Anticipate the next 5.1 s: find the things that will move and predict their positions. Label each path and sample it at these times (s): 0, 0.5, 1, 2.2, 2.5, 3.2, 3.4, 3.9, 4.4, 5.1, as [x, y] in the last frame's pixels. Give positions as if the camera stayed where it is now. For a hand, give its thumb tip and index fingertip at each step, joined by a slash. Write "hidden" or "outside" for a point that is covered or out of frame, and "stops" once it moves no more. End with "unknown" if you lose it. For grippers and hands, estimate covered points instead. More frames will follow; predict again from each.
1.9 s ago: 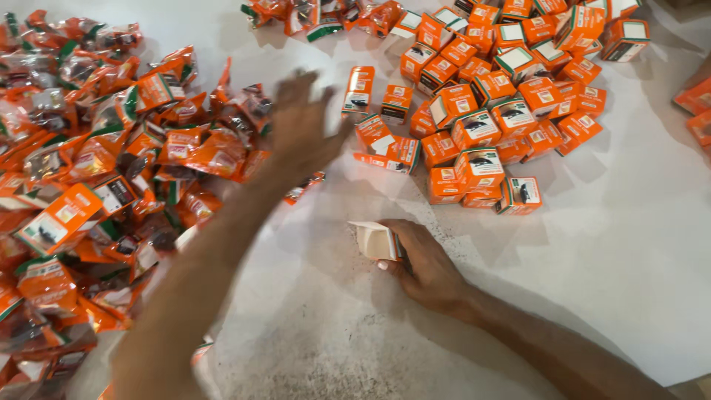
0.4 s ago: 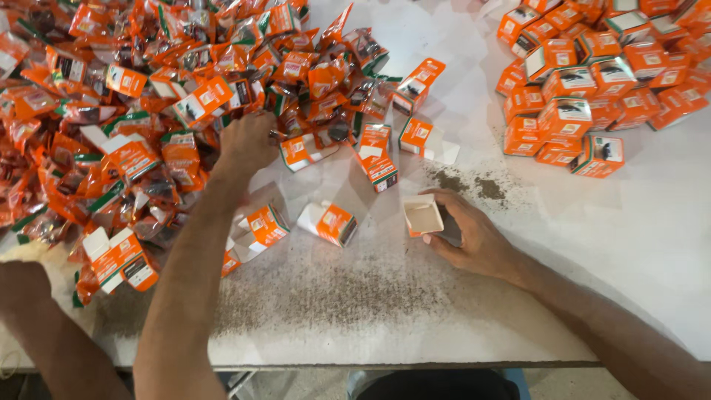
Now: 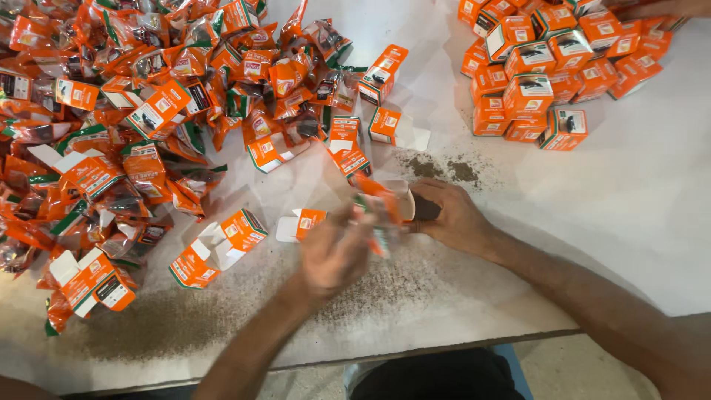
small orange carton: [400, 203] [395, 197] [390, 196] [393, 199] [421, 163] [486, 140] stops
small orange carton: [348, 149] [348, 149] [348, 149] [348, 149] [348, 149] [430, 150] [406, 186] [411, 182] [403, 196] [400, 190]
orange and clear plastic packet: [375, 211] [400, 203] [385, 197] hidden hidden hidden hidden hidden hidden hidden
orange and clear plastic packet: [278, 147] [278, 147] [278, 147] [278, 147] [278, 147] [278, 147] [278, 147] [274, 146] [338, 156] [400, 185]
left hand: [361, 230]/[366, 209] [399, 201]/[394, 188] [386, 194]/[379, 177] [398, 226]/[393, 210] [387, 196]/[380, 167] [399, 156]/[396, 124] [383, 133]/[381, 114] [329, 127]/[320, 86] [347, 175]/[352, 158] [406, 207]/[405, 178]
right hand: [403, 234]/[399, 197] [401, 230]/[401, 185] [406, 218]/[397, 187] [403, 219]/[400, 205] [429, 188]/[424, 171] [417, 177]/[406, 183] [414, 195]/[410, 208] [410, 201]/[401, 178] [399, 214]/[407, 170] [406, 207]/[407, 176]

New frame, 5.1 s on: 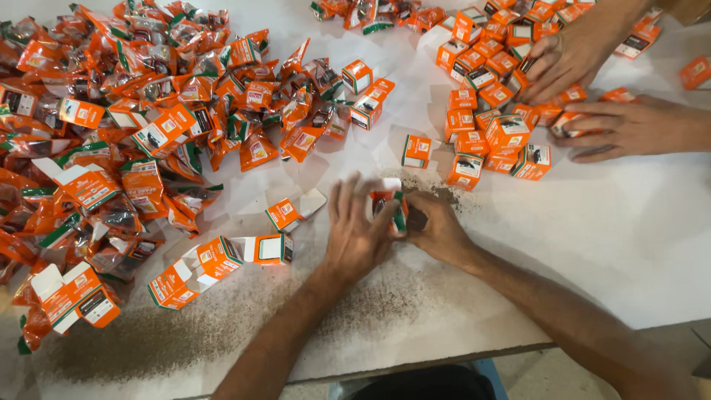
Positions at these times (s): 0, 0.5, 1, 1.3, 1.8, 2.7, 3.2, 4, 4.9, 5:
small orange carton: [465, 170] [465, 170] [465, 170] [465, 170] [465, 170] [466, 164] [510, 137] stops
small orange carton: [417, 151] [417, 151] [417, 151] [417, 151] [417, 151] [420, 152] [455, 157] [398, 212] [385, 208] [385, 208]
small orange carton: [531, 161] [531, 161] [531, 161] [531, 161] [531, 161] [553, 160] [559, 162] stops
small orange carton: [508, 133] [508, 133] [508, 133] [508, 133] [508, 133] [530, 116] hidden hidden hidden hidden
left hand: [393, 230]/[392, 203] [385, 202]/[373, 195] [366, 200]/[378, 202] [376, 203]/[376, 193] [388, 229]/[387, 210] [415, 177]/[418, 131] [407, 165]/[422, 126] [382, 226]/[387, 215] [383, 203]/[383, 194] [383, 205]/[383, 198]
right hand: [392, 231]/[394, 203] [389, 236]/[396, 189] [388, 238]/[386, 206] [385, 237]/[387, 210] [390, 234]/[403, 205] [460, 177]/[475, 137] [434, 180]/[447, 154] [392, 236]/[393, 200] stops

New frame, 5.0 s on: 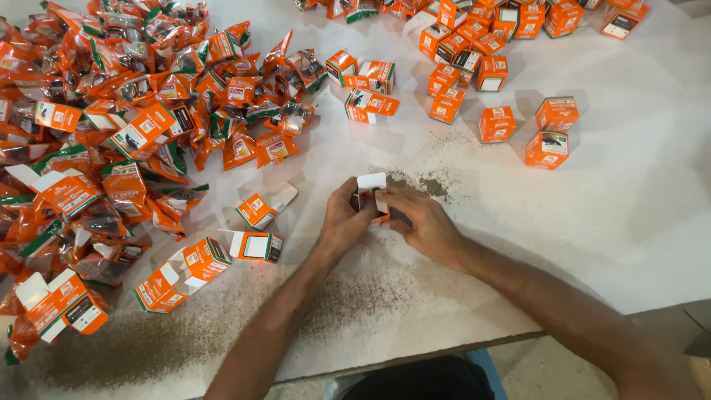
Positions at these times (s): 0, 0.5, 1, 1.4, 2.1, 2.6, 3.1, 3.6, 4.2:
small orange carton: [374, 201] [381, 208] [379, 205] [381, 207] [381, 204] [476, 132] stops
small orange carton: [257, 246] [257, 246] [257, 246] [257, 246] [257, 246] [254, 246] [382, 198] [372, 209] [374, 203]
orange and clear plastic packet: [276, 146] [276, 146] [276, 146] [276, 146] [276, 146] [276, 146] [269, 137] [351, 206] [380, 207]
left hand: [373, 198]/[372, 191] [366, 201]/[373, 185] [379, 216]/[374, 204] [377, 216]/[372, 208] [370, 228]/[375, 212] [276, 257]/[255, 229] [287, 139]/[263, 125] [340, 215]/[334, 203] [371, 212]/[373, 196]
right hand: [384, 226]/[378, 194] [385, 226]/[383, 199] [382, 221]/[391, 195] [384, 222]/[382, 200] [383, 224]/[382, 211] [371, 241]/[370, 205] [378, 226]/[388, 172] [378, 234]/[382, 196] [378, 234]/[375, 193]

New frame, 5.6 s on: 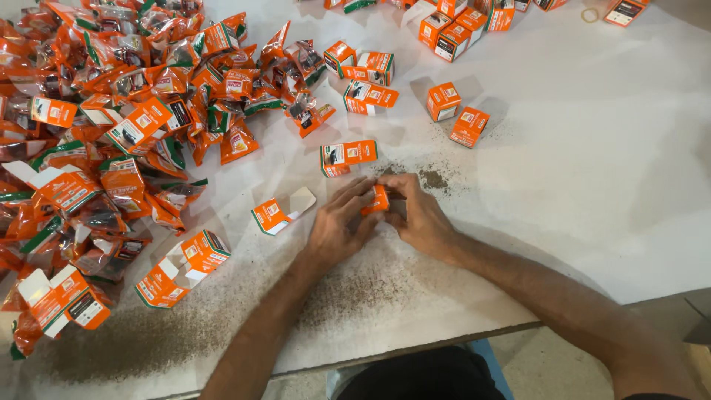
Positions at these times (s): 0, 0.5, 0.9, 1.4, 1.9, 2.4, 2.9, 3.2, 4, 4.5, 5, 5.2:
small orange carton: [375, 199] [378, 200] [379, 197] [439, 137] [449, 123] stops
small orange carton: [349, 156] [349, 156] [349, 156] [353, 153] [388, 185] [383, 193] [381, 187] [379, 189] [370, 198] [377, 204] [380, 202] [382, 198]
orange and clear plastic packet: [309, 113] [309, 113] [309, 113] [309, 113] [315, 111] [343, 167] [381, 192] [383, 199] [369, 201] hidden hidden hidden
left hand: [379, 218]/[374, 195] [376, 211]/[376, 199] [374, 225]/[379, 207] [352, 187]/[339, 150] [334, 115]/[317, 89] [341, 170]/[339, 157] [381, 213]/[374, 182] [380, 192]/[379, 186] [353, 191]/[362, 195] [379, 225]/[375, 201] [367, 225]/[374, 207] [371, 224]/[382, 198]
right hand: [379, 213]/[390, 184] [381, 217]/[385, 193] [384, 219]/[381, 198] [425, 176]/[426, 146] [385, 206]/[394, 166] [383, 222]/[385, 183] [376, 224]/[378, 188] [379, 225]/[379, 186] [381, 224]/[376, 198] [381, 219]/[389, 191] [381, 222]/[378, 207] [387, 218]/[385, 206]

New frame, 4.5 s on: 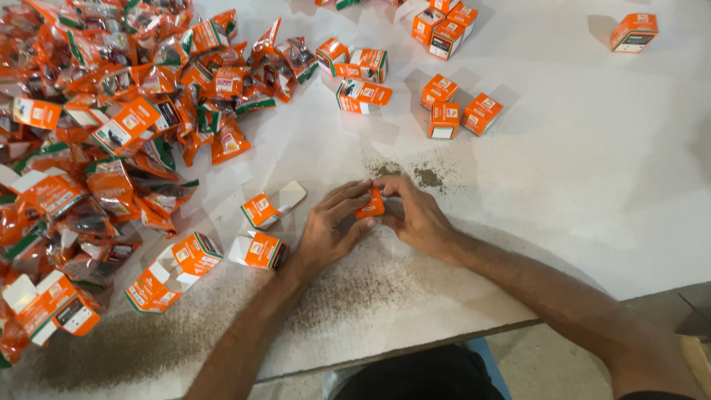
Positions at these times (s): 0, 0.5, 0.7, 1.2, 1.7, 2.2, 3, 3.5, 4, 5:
small orange carton: [481, 113] [481, 113] [481, 113] [499, 105] [533, 135] stops
small orange carton: [444, 120] [444, 120] [444, 120] [461, 96] [508, 54] [508, 54] [508, 54] [508, 54] [508, 54] hidden
small orange carton: [371, 203] [374, 202] [376, 197] [441, 118] [471, 102] [471, 102] [471, 102] [471, 102] hidden hidden
small orange carton: [261, 211] [261, 211] [261, 211] [270, 204] [403, 157] [383, 176] [366, 190] [368, 189] [366, 194] [370, 202]
orange and clear plastic packet: [298, 59] [298, 59] [298, 59] [298, 59] [298, 59] [307, 79] [369, 197] [373, 196] [367, 201] hidden
left hand: [374, 224]/[369, 200] [362, 224]/[368, 206] [366, 223]/[376, 197] [274, 214]/[258, 185] [369, 173]/[377, 140] [329, 98]/[328, 77] [375, 219]/[364, 195] [380, 196]/[375, 186] [370, 189]/[361, 184] [371, 214]/[367, 199]
right hand: [375, 218]/[383, 190] [376, 221]/[373, 207] [382, 217]/[379, 205] [431, 140]/[438, 99] [392, 183]/[402, 147] [383, 208]/[385, 171] [370, 229]/[370, 189] [375, 220]/[372, 177] [376, 220]/[375, 183] [375, 217]/[386, 189]

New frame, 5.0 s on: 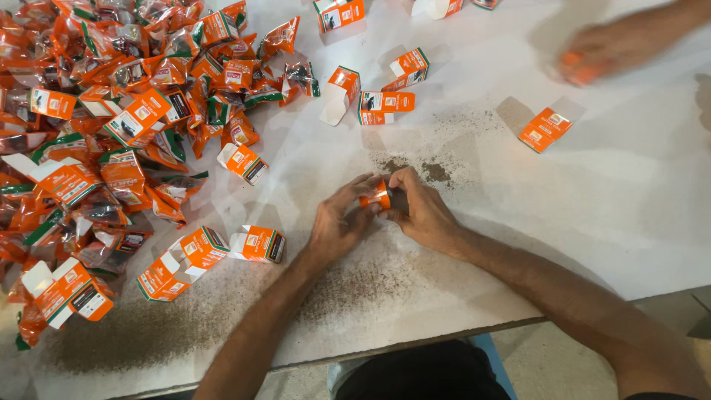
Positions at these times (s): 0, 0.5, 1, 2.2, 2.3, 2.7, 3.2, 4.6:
small orange carton: [377, 196] [376, 193] [465, 114] stops
small orange carton: [260, 243] [260, 243] [363, 187] [366, 196] [366, 201] [365, 197] [363, 200] [376, 204]
orange and clear plastic packet: [300, 81] [300, 81] [300, 81] [372, 207] [371, 205] [370, 202] [365, 205] hidden
left hand: [378, 208]/[374, 193] [360, 233]/[364, 203] [350, 242]/[370, 208] [368, 219]/[366, 190] [367, 221]/[364, 195] [364, 191]/[348, 167] [351, 189]/[360, 193] [369, 231]/[370, 209]
right hand: [382, 212]/[394, 183] [392, 209]/[387, 193] [367, 228]/[366, 178] [376, 223]/[371, 186] [376, 227]/[370, 187] [377, 226]/[376, 177] [379, 223]/[367, 195] [378, 224]/[371, 192]

